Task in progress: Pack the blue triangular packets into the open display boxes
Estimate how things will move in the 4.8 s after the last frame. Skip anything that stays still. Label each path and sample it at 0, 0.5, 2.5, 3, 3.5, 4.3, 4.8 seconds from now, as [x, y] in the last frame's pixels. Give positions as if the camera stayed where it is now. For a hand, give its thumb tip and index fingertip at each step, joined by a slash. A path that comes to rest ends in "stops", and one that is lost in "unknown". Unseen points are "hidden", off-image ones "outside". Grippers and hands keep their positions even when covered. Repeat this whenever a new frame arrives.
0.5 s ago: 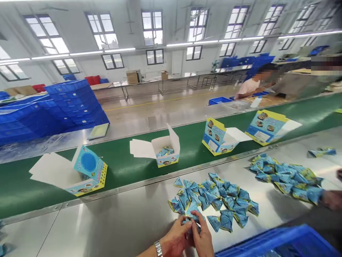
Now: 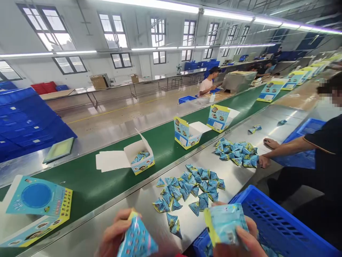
blue and yellow display box: [187, 134] [187, 134] [168, 138] [164, 138] [164, 145] stops
blue triangular packet: [137, 238] [151, 227] hidden hidden hidden hidden hidden
blue triangular packet: [189, 214] [215, 223] hidden hidden hidden hidden hidden
blue triangular packet: hidden hidden hidden hidden hidden [155, 227] [113, 241]
blue triangular packet: hidden hidden hidden hidden hidden [172, 237] [200, 225]
left hand: [140, 226]/[138, 207] [149, 217]/[148, 201] unknown

